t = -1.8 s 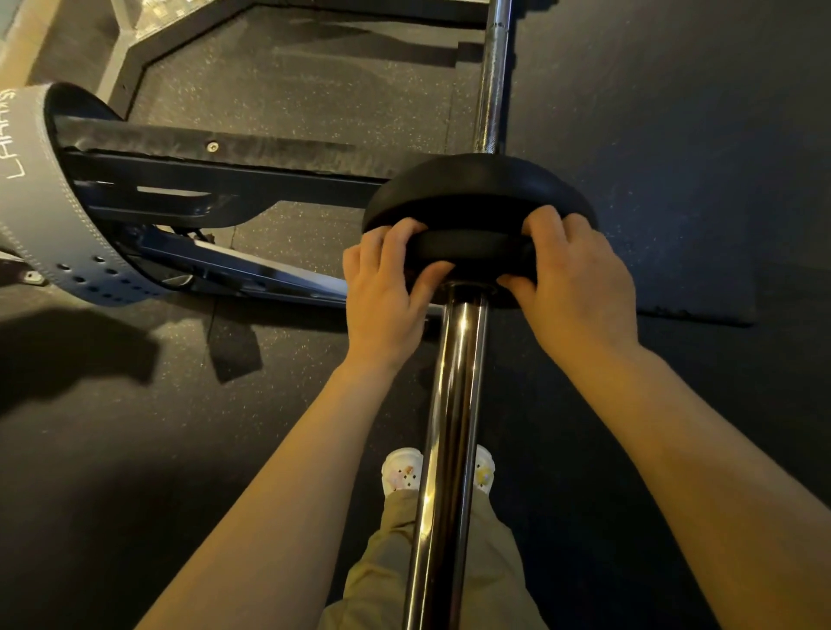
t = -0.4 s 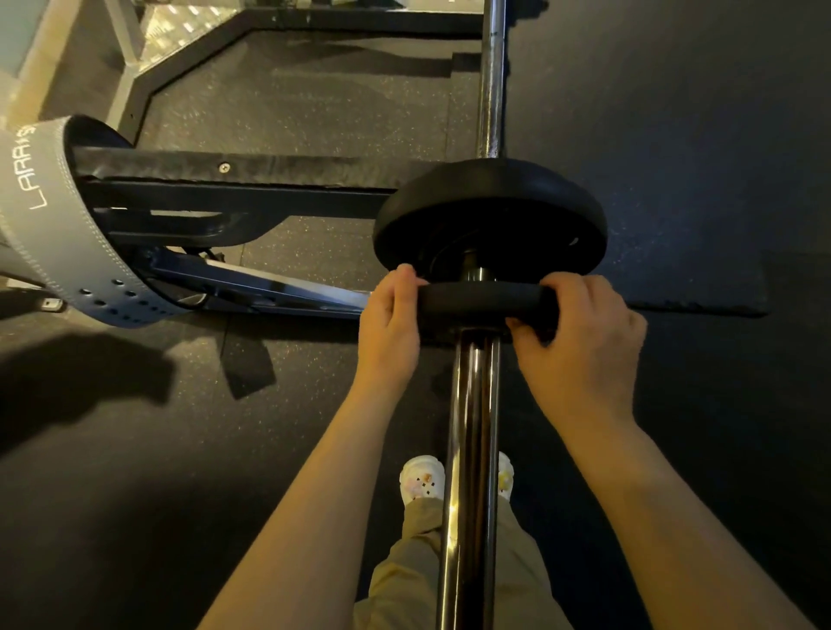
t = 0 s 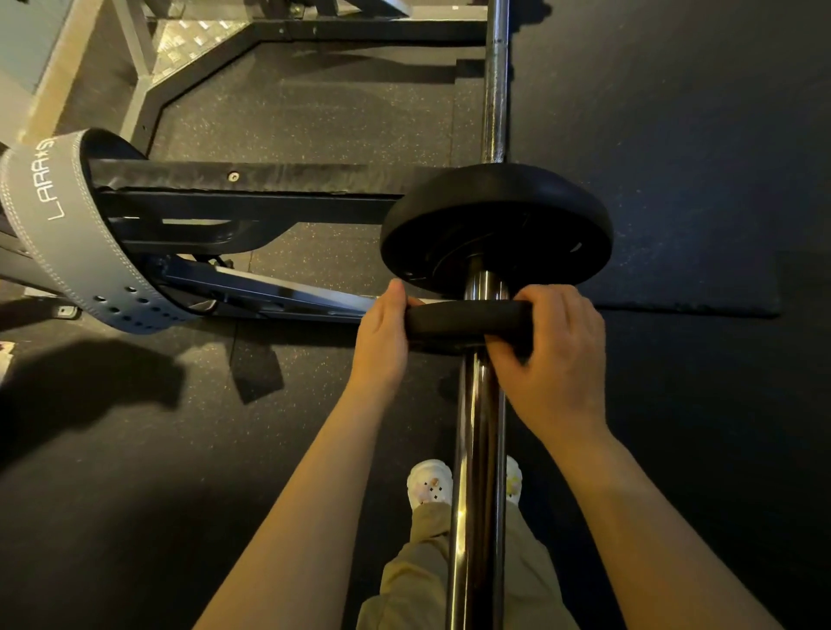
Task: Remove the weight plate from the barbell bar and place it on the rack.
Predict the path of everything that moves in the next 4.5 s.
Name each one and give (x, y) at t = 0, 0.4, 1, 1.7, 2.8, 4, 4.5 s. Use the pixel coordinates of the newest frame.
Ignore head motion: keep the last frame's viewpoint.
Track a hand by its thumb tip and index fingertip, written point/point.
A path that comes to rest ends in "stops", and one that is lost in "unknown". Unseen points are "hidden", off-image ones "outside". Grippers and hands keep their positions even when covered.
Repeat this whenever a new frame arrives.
small black 2.5 kg weight plate: (478, 322) (489, 370) (477, 392) (494, 400) (493, 507) (483, 585) (489, 597)
left hand: (403, 283)/(429, 309) (543, 331)/(516, 353) (391, 355)/(425, 378) (515, 416)/(478, 373) (470, 490)/(469, 510) (362, 511)/(387, 530) (435, 606)/(446, 591)
right hand: (490, 331)/(512, 300) (543, 389)/(560, 359) (487, 410)/(516, 371) (540, 423)/(570, 391) (537, 520)/(556, 492) outside/(530, 609) (578, 548)/(551, 556)

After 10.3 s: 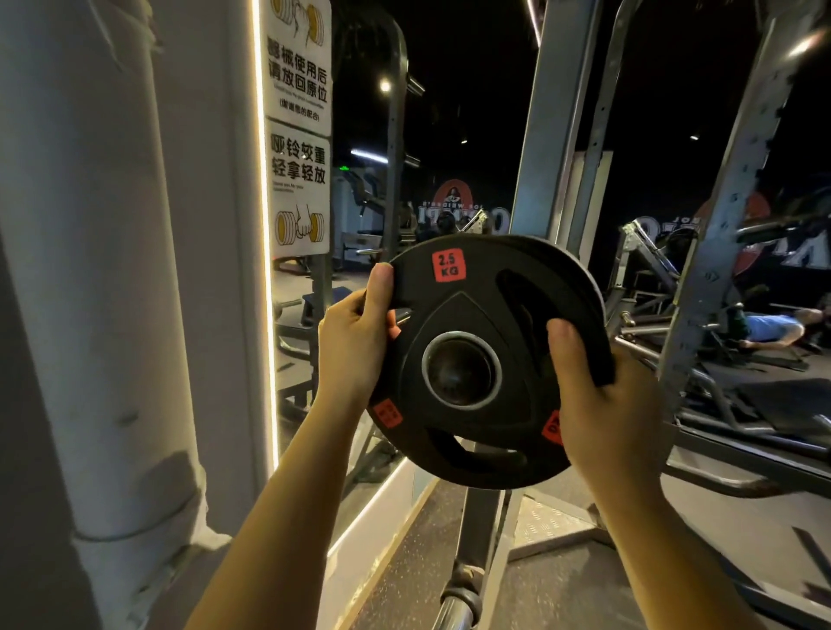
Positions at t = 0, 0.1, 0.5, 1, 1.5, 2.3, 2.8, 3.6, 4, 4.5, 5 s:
small black 2.5 kg weight plate: (478, 362) (480, 362) (480, 355) (489, 349) (500, 330) (509, 324) (506, 318) hidden hidden hidden hidden
left hand: (384, 262)/(406, 316) (376, 277)/(402, 332) (379, 355)/(440, 366) (407, 271)/(419, 301) (427, 298)/(423, 290) (462, 269)/(457, 279) (510, 493)/(505, 485) unknown
right hand: (546, 321)/(552, 366) (543, 305)/(549, 349) (466, 255)/(533, 290) (563, 309)/(584, 300) (550, 265)/(602, 230) (572, 298)/(593, 278) (576, 434)/(590, 413) unknown

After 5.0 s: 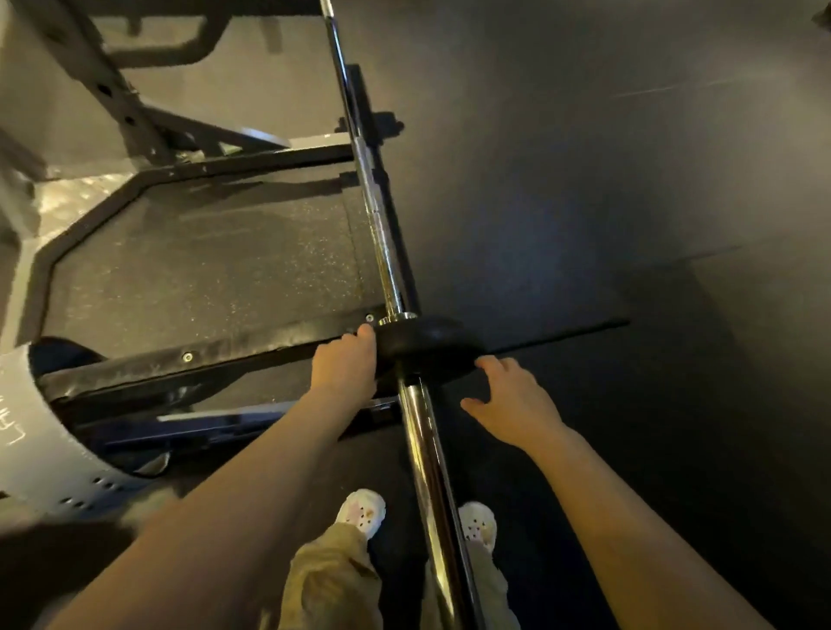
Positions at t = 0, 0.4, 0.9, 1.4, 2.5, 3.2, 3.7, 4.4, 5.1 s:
large black weight plate: (418, 351) (405, 349) (404, 349) (410, 362) (403, 367) (412, 361) (418, 355) (420, 389) (415, 400)
left hand: (371, 369)/(364, 339) (356, 361)/(353, 333) (363, 361)/(357, 332) (368, 376)/(354, 342) (358, 390)/(338, 367) (374, 374)/(351, 349) (418, 370)/(382, 337) (427, 404)/(407, 371) (360, 392)/(370, 400)
right hand: (461, 400)/(474, 353) (437, 358)/(446, 321) (445, 348)/(452, 319) (459, 353)/(464, 333) (446, 360)/(450, 333) (457, 355)/(468, 341) (453, 381)/(462, 351) (458, 415)/(466, 387) (423, 364)/(432, 394)

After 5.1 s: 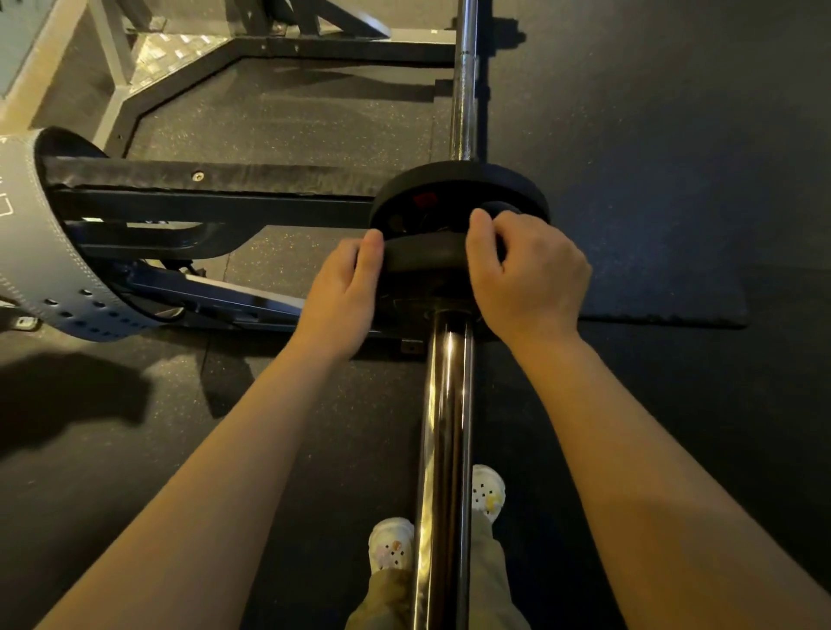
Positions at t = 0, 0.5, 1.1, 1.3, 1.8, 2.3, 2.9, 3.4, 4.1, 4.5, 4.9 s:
large black weight plate: (454, 283) (459, 287) (460, 291) (461, 287) (454, 278) (455, 286) (456, 288) (458, 287) (448, 295) (462, 311) (440, 324)
left hand: (378, 232)/(392, 259) (548, 267)/(487, 236) (540, 275)/(474, 245) (572, 259)/(506, 237) (353, 199)/(378, 230) (379, 203)/(396, 256) (422, 205)/(431, 255) (417, 209)/(428, 256) (367, 263)/(374, 282) (457, 290)/(428, 252) (393, 281)/(406, 275)
right hand: (481, 204)/(483, 261) (568, 268)/(544, 274) (570, 268)/(551, 285) (570, 274)/(545, 278) (559, 189)/(529, 216) (554, 225)/(545, 262) (571, 254)/(570, 278) (577, 254)/(573, 279) (503, 214)/(496, 269) (571, 289)/(544, 301) (414, 250)/(442, 288)

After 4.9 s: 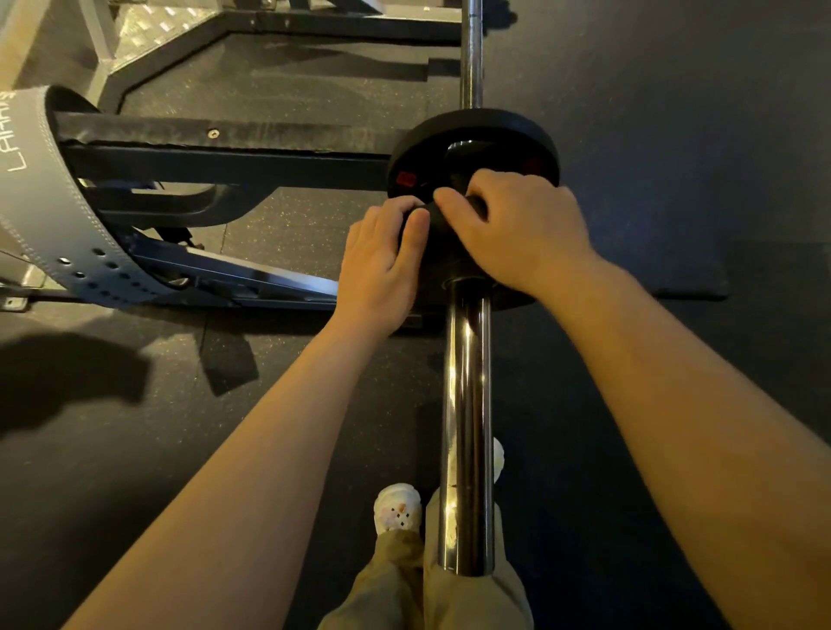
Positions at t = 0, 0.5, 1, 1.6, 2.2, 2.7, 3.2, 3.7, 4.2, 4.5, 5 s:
large black weight plate: (467, 253) (476, 252) (477, 264) (475, 286) (483, 297) (481, 318) (472, 329) (466, 339) (481, 348) (482, 378) (459, 395)
left hand: (428, 208)/(432, 213) (454, 191)/(467, 176) (416, 247)/(395, 233) (404, 279)/(389, 261) (480, 271)/(465, 241) (410, 300)/(400, 291) (378, 322)/(386, 299) (435, 319)/(411, 311) (374, 302)/(394, 330) (374, 334)/(395, 358) (363, 347)/(386, 380)
right hand: (446, 180)/(470, 220) (569, 190)/(548, 225) (579, 222)/(574, 248) (506, 181)/(506, 230) (562, 247)/(557, 288) (579, 287)/(562, 300) (581, 251)/(560, 283) (544, 278)/(540, 316) (584, 317)/(568, 329) (581, 342)/(560, 363) (447, 319)/(473, 380)

